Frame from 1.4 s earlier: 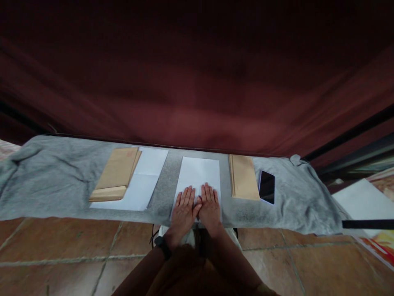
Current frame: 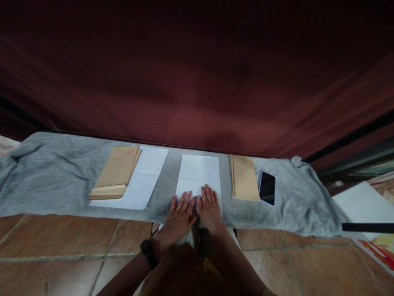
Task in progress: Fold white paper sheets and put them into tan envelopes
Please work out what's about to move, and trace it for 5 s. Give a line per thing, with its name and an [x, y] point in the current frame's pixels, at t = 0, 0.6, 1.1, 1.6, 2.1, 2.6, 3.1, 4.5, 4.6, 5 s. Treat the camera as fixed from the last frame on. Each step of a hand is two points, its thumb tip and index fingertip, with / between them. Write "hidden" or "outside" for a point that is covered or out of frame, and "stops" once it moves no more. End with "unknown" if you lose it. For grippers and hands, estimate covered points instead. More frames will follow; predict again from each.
left hand: [193, 213]/[196, 199] [191, 204]/[189, 190] [184, 202]/[183, 187] [186, 198]/[184, 184] [195, 195]/[198, 183] [188, 190]/[186, 178] [194, 186]/[192, 174] [191, 176]/[188, 165] [190, 175]/[187, 165] [188, 174]/[182, 164]
right hand: [201, 200]/[202, 189] [201, 200]/[203, 188] [210, 202]/[215, 189] [210, 200]/[215, 187] [200, 195]/[202, 184] [209, 193]/[214, 182] [207, 187]/[210, 176] [208, 177]/[212, 168] [209, 177]/[213, 168] [211, 177]/[216, 168]

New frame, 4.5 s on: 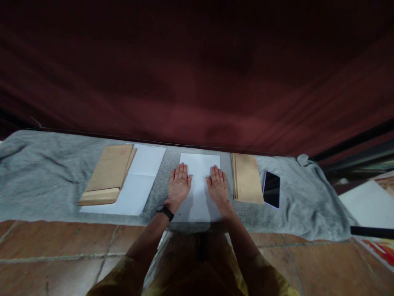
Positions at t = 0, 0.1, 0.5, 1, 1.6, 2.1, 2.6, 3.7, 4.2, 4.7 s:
left hand: [190, 177]/[186, 165] [189, 177]/[185, 165] [186, 175]/[180, 164] [198, 171]/[199, 161] [196, 165]/[194, 156] [193, 164]/[189, 155] [189, 164]/[185, 155] [186, 197]/[184, 183] [175, 184]/[175, 177] [178, 180]/[178, 181]
right hand: [208, 179]/[212, 168] [209, 179]/[213, 168] [212, 178]/[217, 168] [201, 170]/[202, 162] [204, 165]/[207, 157] [209, 164]/[213, 157] [211, 164]/[217, 157] [208, 196]/[213, 184] [219, 187]/[222, 179] [219, 182]/[216, 185]

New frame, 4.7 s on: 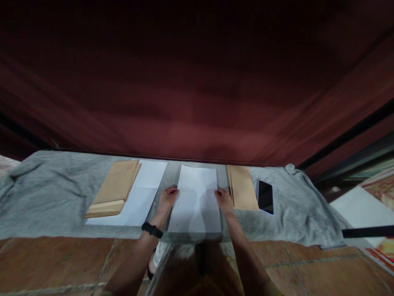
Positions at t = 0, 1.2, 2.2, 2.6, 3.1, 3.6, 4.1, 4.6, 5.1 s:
white paper sheet: [196, 197] [198, 188] [197, 198] stops
right hand: [216, 192]/[214, 194] [218, 197]/[219, 204] [214, 205]/[215, 201] [195, 204]/[194, 193] [201, 207]/[205, 194] [212, 208]/[217, 196] [198, 202]/[199, 190] [198, 199]/[198, 188] [201, 195]/[201, 185]

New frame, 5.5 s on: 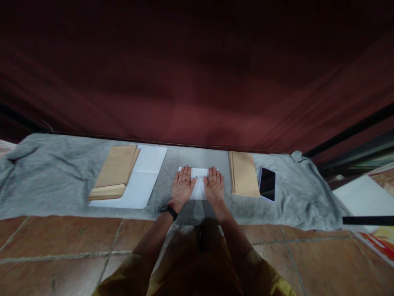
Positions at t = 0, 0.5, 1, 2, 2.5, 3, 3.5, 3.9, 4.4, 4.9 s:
left hand: [194, 179]/[190, 169] [187, 180]/[181, 170] [182, 184]/[177, 171] [196, 205]/[192, 189] [197, 206]/[186, 190] [195, 205]/[188, 189] [194, 201]/[193, 188] [188, 198]/[184, 185] [194, 194]/[194, 181] [196, 188]/[199, 176]
right hand: [206, 178]/[210, 170] [210, 179]/[218, 171] [213, 182]/[219, 173] [203, 199]/[209, 186] [208, 201]/[217, 189] [202, 205]/[205, 191] [202, 201]/[206, 189] [209, 200]/[215, 187] [204, 195]/[207, 183] [198, 186]/[200, 177]

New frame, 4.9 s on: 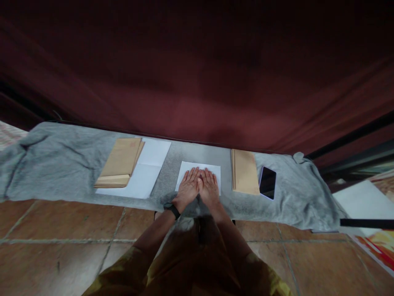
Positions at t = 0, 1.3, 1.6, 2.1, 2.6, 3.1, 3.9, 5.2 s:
left hand: [197, 182]/[201, 172] [188, 179]/[184, 167] [186, 180]/[181, 168] [198, 179]/[197, 168] [202, 175]/[200, 165] [195, 173]/[190, 163] [187, 175]/[180, 165] [191, 192]/[184, 179]
right hand: [200, 180]/[201, 172] [210, 181]/[216, 172] [211, 182]/[219, 173] [206, 179]/[208, 169] [203, 175]/[204, 166] [208, 174]/[212, 166] [216, 178]/[222, 170] [209, 193]/[215, 181]

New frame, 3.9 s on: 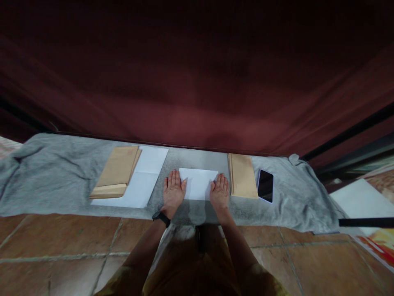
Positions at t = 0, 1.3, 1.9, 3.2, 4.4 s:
left hand: [184, 181]/[178, 172] [190, 199]/[182, 186] [196, 191]/[198, 179] [182, 184]/[178, 176] [181, 186]/[180, 169]
right hand: [214, 183]/[219, 175] [208, 199]/[213, 187] [201, 189]/[201, 179] [200, 194]/[204, 182] [210, 196]/[202, 198]

